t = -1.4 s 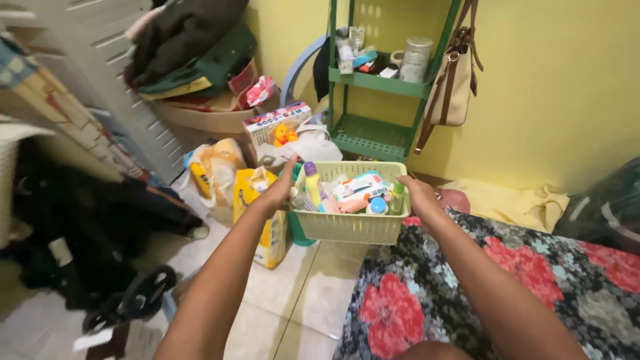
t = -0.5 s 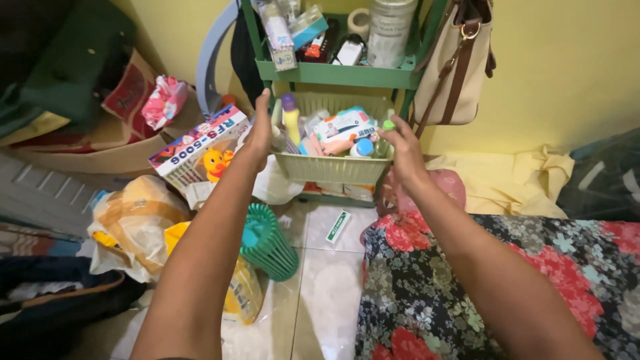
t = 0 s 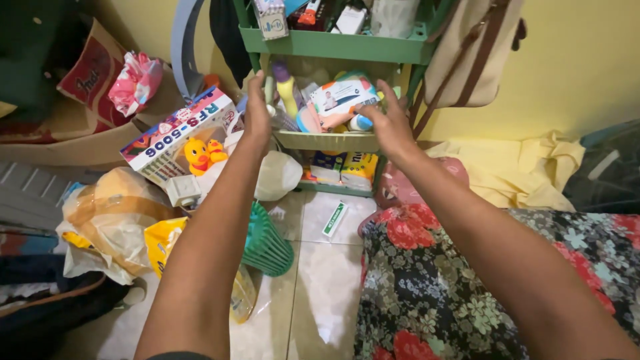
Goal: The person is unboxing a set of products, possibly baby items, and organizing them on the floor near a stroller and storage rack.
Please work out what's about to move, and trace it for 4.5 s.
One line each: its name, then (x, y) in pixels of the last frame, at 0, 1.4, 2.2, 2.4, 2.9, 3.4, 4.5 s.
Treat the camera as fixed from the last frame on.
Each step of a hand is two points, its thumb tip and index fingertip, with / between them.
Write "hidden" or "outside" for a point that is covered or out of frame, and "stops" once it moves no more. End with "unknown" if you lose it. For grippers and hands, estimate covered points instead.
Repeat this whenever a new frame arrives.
pale green basket of baby toiletries: (325, 115) (331, 114) (328, 117) (322, 116) (310, 118) (314, 117) (353, 92)
left hand: (258, 75)/(275, 78) (318, 101)/(308, 123) (316, 103)/(322, 104) (304, 116)/(311, 115) (312, 121)/(309, 119) (319, 120)/(319, 113) outside
right hand: (361, 110)/(380, 80) (379, 120)/(374, 109) (379, 143)/(378, 118) (404, 248)/(405, 227) (445, 285)/(447, 261) (444, 288)/(447, 264) (339, 233)/(344, 210)

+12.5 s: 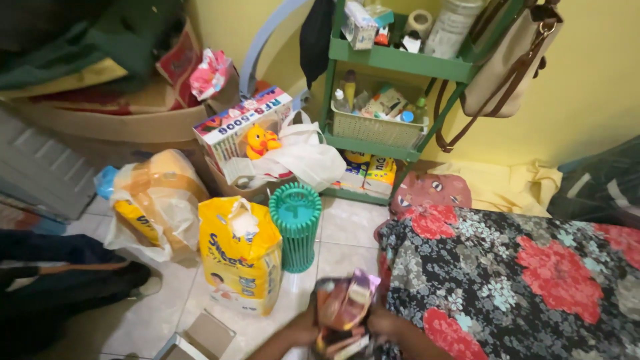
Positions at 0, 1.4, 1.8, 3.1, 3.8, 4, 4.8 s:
black checked pouch of cosmetics: (342, 315) (338, 221) (327, 195) stops
small crumpled silvery plastic scrap: hidden hidden hidden (308, 276) (297, 262) hidden hidden
right hand: (359, 321)/(352, 304) (327, 235)/(328, 231) (338, 226)/(341, 226) (312, 279)/(309, 280) (298, 268)/(287, 263) (310, 277)/(308, 278) (196, 318)/(207, 311)

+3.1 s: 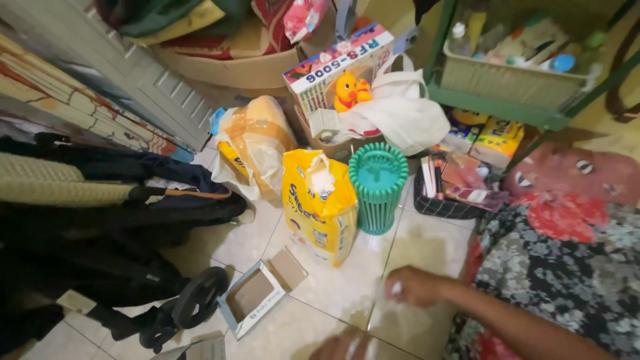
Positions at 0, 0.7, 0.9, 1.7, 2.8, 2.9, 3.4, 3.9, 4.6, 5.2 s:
Baby Wang window box: (253, 297) (253, 297) (253, 297) (253, 297) (269, 274) (265, 269) (238, 309) (220, 319) (217, 330) (236, 317)
small crumpled silvery plastic scrap: (394, 290) (379, 316) hidden hidden hidden hidden hidden (270, 256) hidden hidden
right hand: (398, 295)/(394, 294) (379, 325)/(366, 312) (392, 334)/(390, 330) (267, 307)/(278, 301) (261, 302)/(250, 279) (261, 291)/(247, 273) outside/(221, 347) (276, 270)/(247, 247) (259, 320)/(243, 307) (275, 272)/(265, 241)

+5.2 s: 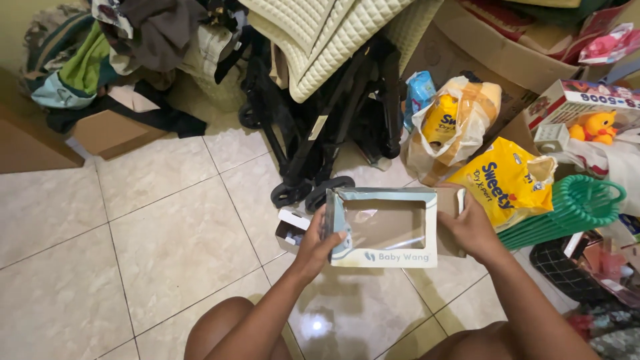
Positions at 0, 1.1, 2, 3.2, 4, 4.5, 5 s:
Baby Wang window box: (383, 228) (371, 229) (379, 232) (378, 288) (323, 270) (257, 296) (251, 292)
small open cardboard box: (293, 230) (293, 230) (293, 230) (284, 250) (165, 268) (172, 227) (112, 245)
left hand: (341, 235)/(333, 206) (334, 220)/(325, 199) (332, 221)/(324, 207) (257, 225)/(259, 222) (88, 309)/(110, 289) (94, 276)/(111, 258) (61, 295)/(69, 279)
right hand: (436, 216)/(440, 191) (419, 212)/(421, 188) (396, 221)/(413, 192) (380, 260)/(375, 249) (316, 251)/(320, 236) (271, 267)/(259, 246) (147, 230)/(134, 225)

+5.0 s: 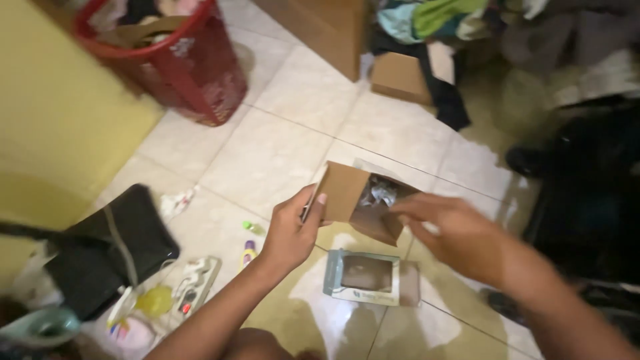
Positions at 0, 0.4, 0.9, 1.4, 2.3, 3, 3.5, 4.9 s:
small open cardboard box: (378, 206) (372, 216) (343, 225) (319, 216) (370, 232) (312, 239) (315, 245) (325, 248)
crumpled white and red wrapper: (177, 203) (177, 203) (177, 203) (177, 203) (191, 194) (272, 208) hidden hidden
yellow bottle with purple cap: (249, 255) (249, 255) (249, 255) (249, 255) (249, 255) (249, 255) (249, 255) (237, 227)
left hand: (323, 198)/(331, 188) (319, 220)/(331, 208) (283, 213)/(291, 205) (265, 199)/(274, 187) (200, 196)/(193, 194) (281, 222)/(289, 208) (309, 261)/(326, 262) (248, 236)/(251, 193)
right hand: (406, 220)/(399, 204) (344, 216)/(349, 198) (354, 249)/(354, 246) (331, 203)/(338, 203) (390, 223)/(394, 214) (322, 232)/(330, 234) (329, 247)/(324, 231) (331, 223)/(339, 236)

